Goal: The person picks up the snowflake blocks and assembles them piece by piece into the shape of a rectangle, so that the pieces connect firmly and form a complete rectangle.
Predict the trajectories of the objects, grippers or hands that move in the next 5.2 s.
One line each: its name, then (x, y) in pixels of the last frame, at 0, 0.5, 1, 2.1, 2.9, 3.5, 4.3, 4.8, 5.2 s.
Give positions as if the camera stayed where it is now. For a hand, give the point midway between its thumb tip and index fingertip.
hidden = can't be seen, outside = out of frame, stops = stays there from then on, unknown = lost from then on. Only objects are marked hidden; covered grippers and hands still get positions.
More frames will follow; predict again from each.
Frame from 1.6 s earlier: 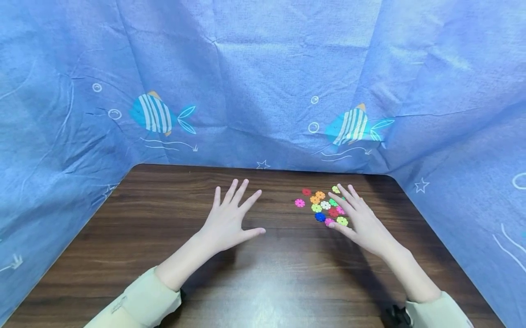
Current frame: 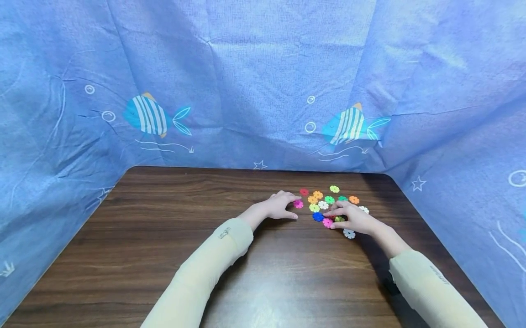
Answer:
pink snowflake block: (298, 205) (297, 212) (292, 215) (266, 212) (260, 201) (263, 209) (258, 211) (250, 212) (246, 211)
pink snowflake block: (328, 222) (328, 221) (329, 220) (307, 199) (279, 199) (270, 206) (269, 210) (260, 210) (255, 210)
left hand: (300, 209) (299, 214) (295, 216) (270, 212) (262, 198) (265, 205) (261, 208) (251, 211) (246, 211)
right hand: (328, 223) (328, 223) (330, 222) (309, 199) (281, 200) (272, 209) (277, 212) (307, 207) (318, 214)

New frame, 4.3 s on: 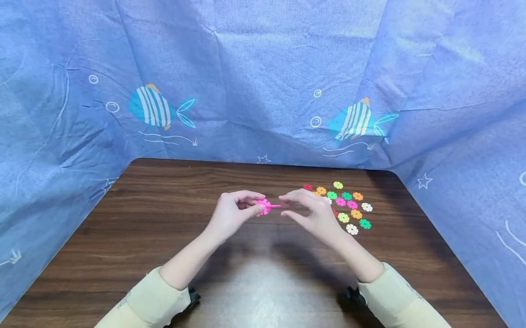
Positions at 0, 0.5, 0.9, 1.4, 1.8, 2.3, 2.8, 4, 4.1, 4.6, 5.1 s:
pink snowflake block: (263, 207) (254, 207) (250, 206) (248, 209) (246, 207) (244, 206) (247, 203) (256, 201) (258, 202) (261, 204) (262, 207)
pink snowflake block: (274, 206) (265, 205) (260, 206) (259, 208) (257, 207) (255, 203) (258, 202) (267, 201) (268, 201) (272, 204) (273, 207)
blue snowflake block: (321, 213) (321, 213) (321, 213) (321, 213) (321, 213) (323, 212) (323, 208) (301, 192) (299, 194) (287, 202) (286, 205)
left hand: (265, 204) (255, 207) (251, 206) (249, 207) (247, 206) (250, 202) (253, 203) (263, 202) (264, 202) (268, 205) (270, 207)
right hand: (282, 208) (312, 204) (322, 210) (325, 213) (323, 212) (324, 213) (325, 209) (302, 193) (299, 195) (287, 201) (284, 205)

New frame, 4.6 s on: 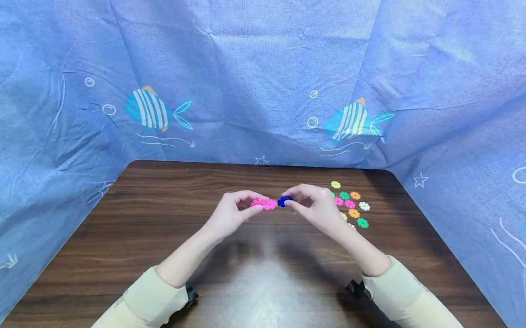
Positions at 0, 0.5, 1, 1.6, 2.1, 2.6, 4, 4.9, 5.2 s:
pink snowflake block: (258, 204) (260, 207) (260, 208) (252, 205) (246, 204) (244, 203) stops
pink snowflake block: (270, 204) (270, 207) (271, 208) (263, 206) (257, 205) (254, 203) stops
blue snowflake block: (284, 201) (283, 205) (282, 207) (275, 204) (268, 204) (266, 201) (266, 201) (265, 200) (264, 197)
left hand: (265, 205) (267, 207) (268, 208) (260, 206) (253, 205) (250, 203) stops
right hand: (284, 201) (281, 205) (280, 207) (297, 199) (316, 200) (328, 208) (330, 213) stops

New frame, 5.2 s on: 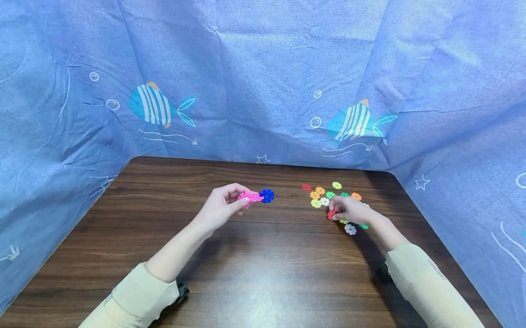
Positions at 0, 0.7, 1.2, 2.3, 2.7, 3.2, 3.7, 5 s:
pink snowflake block: (245, 199) (247, 197) (249, 196) (258, 201) (255, 201) (254, 202) (254, 205) (242, 202)
pink snowflake block: (256, 198) (258, 198) (261, 197) (270, 203) (265, 202) (260, 202) (261, 206) (251, 202)
blue snowflake block: (267, 196) (269, 196) (271, 196) (280, 202) (276, 202) (274, 203) (276, 207) (264, 204)
red snowflake block: (332, 215) (326, 195) (312, 190) (292, 204) (288, 203) (284, 205) (286, 208) (275, 205)
left hand: (251, 198) (255, 197) (257, 197) (270, 202) (272, 203) (274, 205) (276, 208) (262, 205)
right hand: (334, 216) (327, 196) (315, 190) (290, 199) (287, 200) (284, 202) (286, 204) (339, 209)

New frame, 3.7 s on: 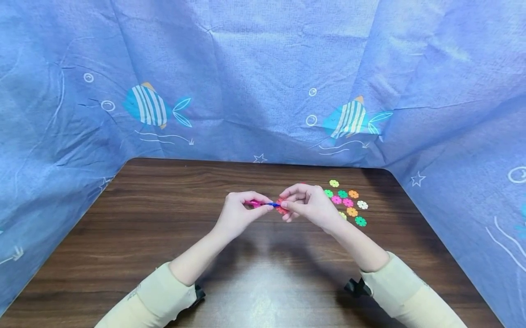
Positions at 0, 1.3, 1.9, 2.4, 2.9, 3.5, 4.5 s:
pink snowflake block: (250, 203) (238, 201) stops
blue snowflake block: (272, 205) (260, 203) (260, 204) (260, 202) (261, 203) (261, 202) (263, 198)
red snowflake block: (281, 206) (270, 204) (271, 205) (271, 204) (271, 205) (272, 203) (274, 198)
yellow-green snowflake block: (342, 215) (342, 215) (342, 215) (341, 213) (338, 209) (325, 195) (293, 193)
left hand: (272, 206) (258, 204) (259, 206) (259, 205) (260, 206) (259, 205) (262, 200)
right hand: (282, 202) (336, 206) (341, 216) (343, 216) (340, 211) (325, 196) (294, 196)

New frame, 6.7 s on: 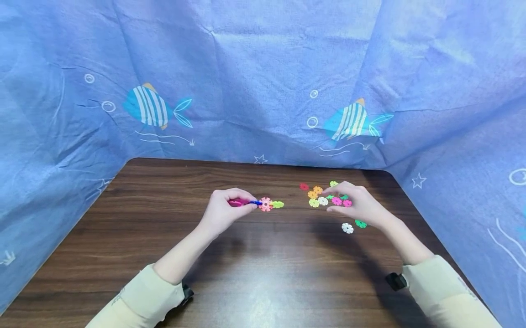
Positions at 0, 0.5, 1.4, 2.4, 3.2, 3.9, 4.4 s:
yellow-green snowflake block: (277, 204) (273, 201) (272, 193) (272, 191) (273, 192) (277, 193) (278, 194)
white snowflake block: (348, 228) (348, 228) (349, 227) (337, 199) (316, 182) (295, 184) (291, 187)
left hand: (256, 204) (251, 204) (255, 201) (258, 200) (261, 201) (265, 199) (266, 200)
right hand: (326, 205) (344, 218) (345, 228) (337, 202) (319, 181) (297, 181) (292, 186)

